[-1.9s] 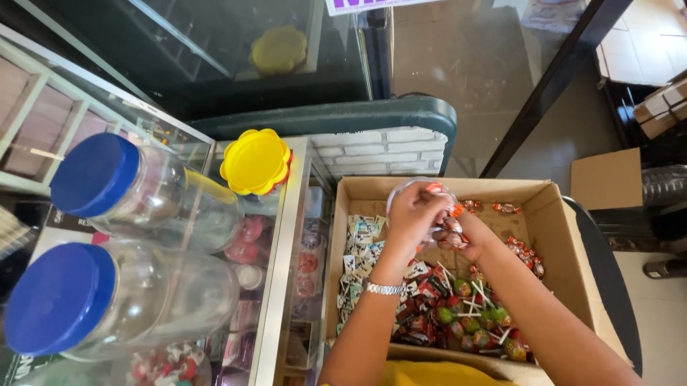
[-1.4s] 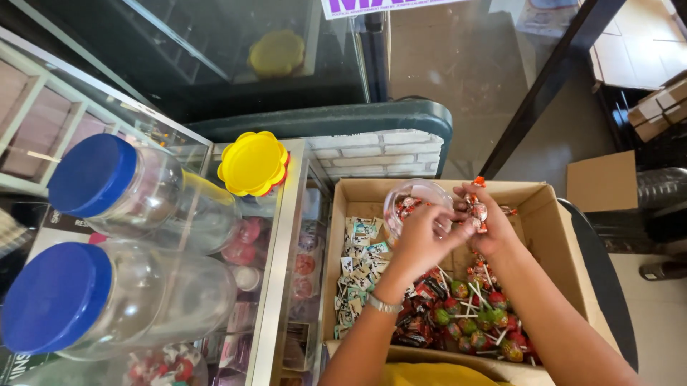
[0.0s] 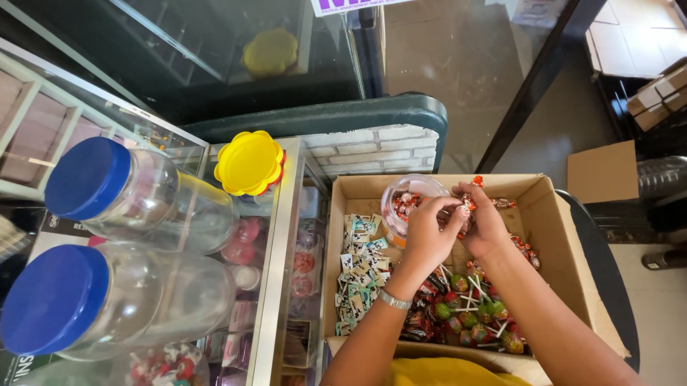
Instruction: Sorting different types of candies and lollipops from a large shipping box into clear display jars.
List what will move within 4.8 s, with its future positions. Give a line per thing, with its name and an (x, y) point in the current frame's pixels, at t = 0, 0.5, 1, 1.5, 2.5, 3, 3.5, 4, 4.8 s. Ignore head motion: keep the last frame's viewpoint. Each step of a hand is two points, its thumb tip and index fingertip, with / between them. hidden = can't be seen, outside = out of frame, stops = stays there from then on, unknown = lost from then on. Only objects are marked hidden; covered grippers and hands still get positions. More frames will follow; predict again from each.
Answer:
handful of orange twist-wrapped candies: (467, 206) (469, 203) (469, 206) (469, 204) (464, 204) (423, 203) hidden hidden hidden
handful of orange twist-wrapped candies: hidden hidden hidden hidden hidden hidden (454, 217) (466, 200) (500, 213)
left hand: (464, 212)/(458, 203) (475, 226)/(458, 208) (433, 196)/(421, 190) (467, 221)/(454, 205) (434, 201)/(416, 203) (410, 198)/(404, 198) (448, 244)/(433, 215) (421, 249)/(408, 244) (420, 246)/(411, 238)
right hand: (466, 185)/(458, 192) (475, 178)/(462, 188) (473, 182)/(464, 192) (472, 186)/(456, 192) (461, 186)/(434, 188) (458, 167)/(421, 183) (450, 236)/(455, 201) (429, 222)/(431, 199) (482, 214)/(496, 210)

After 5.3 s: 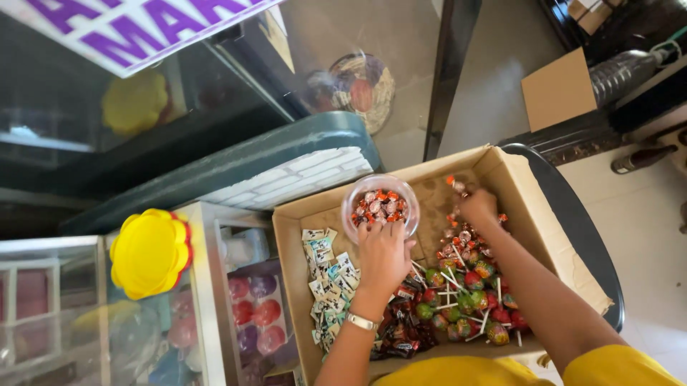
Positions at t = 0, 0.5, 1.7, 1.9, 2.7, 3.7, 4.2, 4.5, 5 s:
handful of orange twist-wrapped candies: (465, 196) (470, 217) (431, 243) (423, 246) (424, 223) (427, 234) (438, 224) (435, 211) (433, 222)
left hand: (411, 241)/(402, 233) (434, 245)/(419, 225) (404, 221)/(401, 211) (396, 212)/(394, 212) (424, 236)/(414, 230) (420, 226)/(403, 213) (383, 218)/(358, 205) (440, 246)/(411, 232) (408, 232)/(385, 213)
right hand: (453, 195)/(463, 188) (465, 196)/(460, 202) (408, 224)/(402, 227) (404, 237)/(398, 236) (416, 204)/(405, 207) (418, 204)/(406, 210) (426, 194)/(426, 206) (439, 183)/(430, 196) (435, 199)/(411, 186)

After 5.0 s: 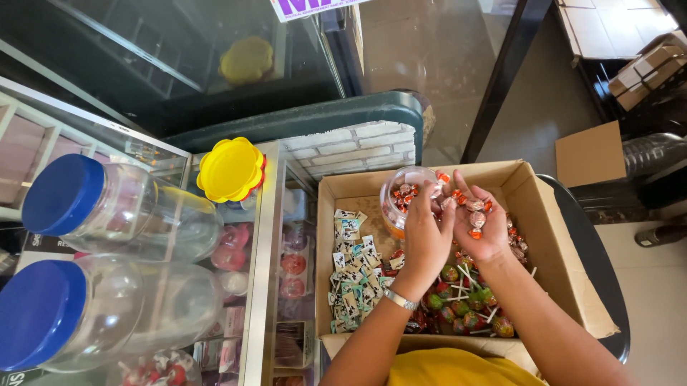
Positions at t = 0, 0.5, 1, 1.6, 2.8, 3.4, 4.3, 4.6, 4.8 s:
handful of orange twist-wrapped candies: (470, 209) (472, 216) (476, 218) (473, 223) hidden hidden hidden hidden hidden
handful of orange twist-wrapped candies: hidden hidden hidden hidden (485, 243) (482, 235) (506, 235) (519, 257) (519, 253)
left hand: (451, 203)/(435, 183) (428, 187)/(403, 171) (450, 219)/(441, 212) (463, 216)/(465, 199) (420, 210)/(419, 208) (469, 277)/(471, 264) (475, 258)/(474, 254) (473, 267)/(473, 268) (466, 268)/(474, 272)
right hand: (475, 189)/(456, 174) (477, 194)/(456, 180) (476, 195)/(445, 180) (471, 187)/(456, 197) (491, 202)/(498, 195) (472, 254)/(485, 222) (499, 231)/(502, 219) (518, 251)/(516, 233) (525, 245)/(518, 231)

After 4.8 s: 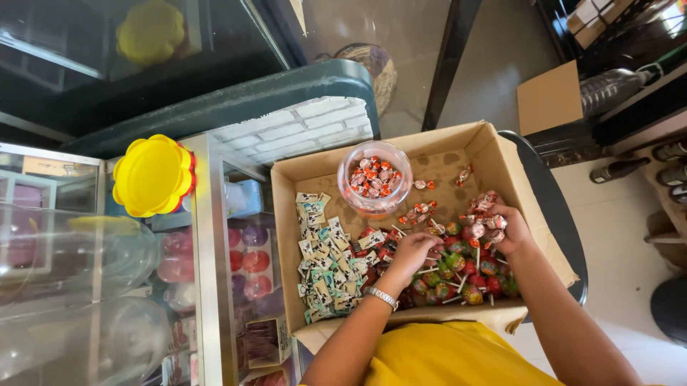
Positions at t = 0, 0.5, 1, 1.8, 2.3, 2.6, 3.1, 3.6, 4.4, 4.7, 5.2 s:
handful of orange twist-wrapped candies: (483, 220) (457, 194) (434, 168) (440, 180) (438, 185) (440, 192) (438, 195) (441, 208) (443, 204) (442, 212) (444, 210)
left hand: (433, 240)/(441, 243) (440, 222)/(441, 223) (399, 204)/(400, 208) (407, 182)/(398, 183) (404, 180)/(392, 168) (414, 185)/(413, 177) (373, 158)/(370, 156) (414, 192)/(409, 179) (413, 181)/(404, 179) (422, 203)/(418, 195) (419, 207)/(422, 199)
right hand: (489, 210)/(482, 196) (464, 174)/(460, 172) (441, 151)/(421, 148) (444, 164)/(433, 153) (442, 170)/(422, 161) (441, 172)/(427, 171) (439, 184)/(410, 173) (437, 185)/(422, 187) (441, 191)/(416, 178) (431, 196)/(423, 196) (437, 187)/(431, 191)

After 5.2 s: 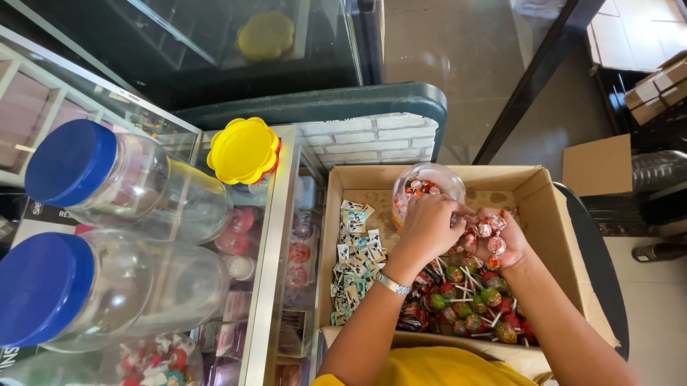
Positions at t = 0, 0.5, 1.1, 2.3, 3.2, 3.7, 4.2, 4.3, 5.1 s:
handful of orange twist-wrapped candies: (484, 233) (488, 230) (493, 228) (493, 219) (500, 220) (501, 222) (498, 220) stops
left hand: (465, 221)/(468, 216) (449, 183)/(445, 177) (470, 231)/(470, 211) (474, 224)/(470, 217) (490, 239)/(480, 218) (458, 214)/(458, 204) (495, 236)/(481, 212) (488, 235)/(481, 212) (507, 248)/(487, 236)
right hand: (479, 212)/(472, 215) (485, 218)/(456, 197) (491, 212)/(455, 191) (496, 201)/(471, 192) (497, 203)/(473, 187) (495, 205)/(480, 192) (492, 198)/(468, 187) stops

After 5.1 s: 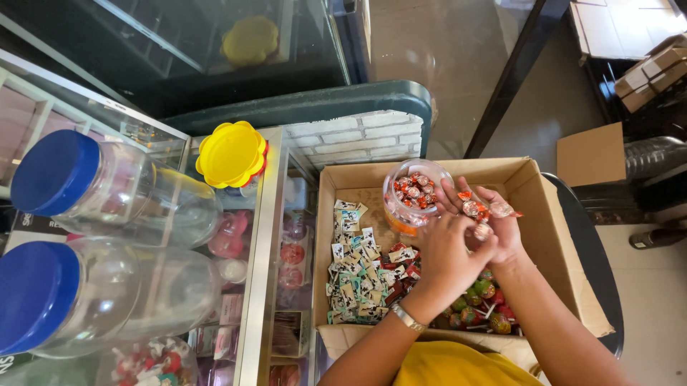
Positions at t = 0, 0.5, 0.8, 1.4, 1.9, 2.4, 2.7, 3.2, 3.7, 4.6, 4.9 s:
handful of orange twist-wrapped candies: (484, 210) (493, 221) (479, 212) (450, 194) hidden hidden hidden hidden hidden hidden hidden
handful of orange twist-wrapped candies: hidden hidden hidden (452, 233) (452, 233) (448, 231) (445, 240) (508, 213) (470, 180) (506, 204) (514, 205)
left hand: (495, 240)/(476, 229) (498, 238)/(496, 207) (485, 233)/(495, 218) (423, 193)/(419, 186) (415, 207)/(412, 199) (419, 213)/(419, 206) (420, 212)/(419, 202) (453, 250)/(455, 238) (446, 249)/(445, 245) (441, 265)/(443, 260) (465, 242)/(462, 229)
right hand: (479, 191)/(459, 181) (486, 186)/(464, 183) (480, 188)/(452, 188) (477, 166)/(437, 179) (486, 185)/(470, 184) (459, 246)/(449, 226) (446, 257)/(443, 237) (513, 211)/(508, 210) (482, 175)/(464, 175) (522, 192)/(512, 193) (532, 191)/(521, 192)

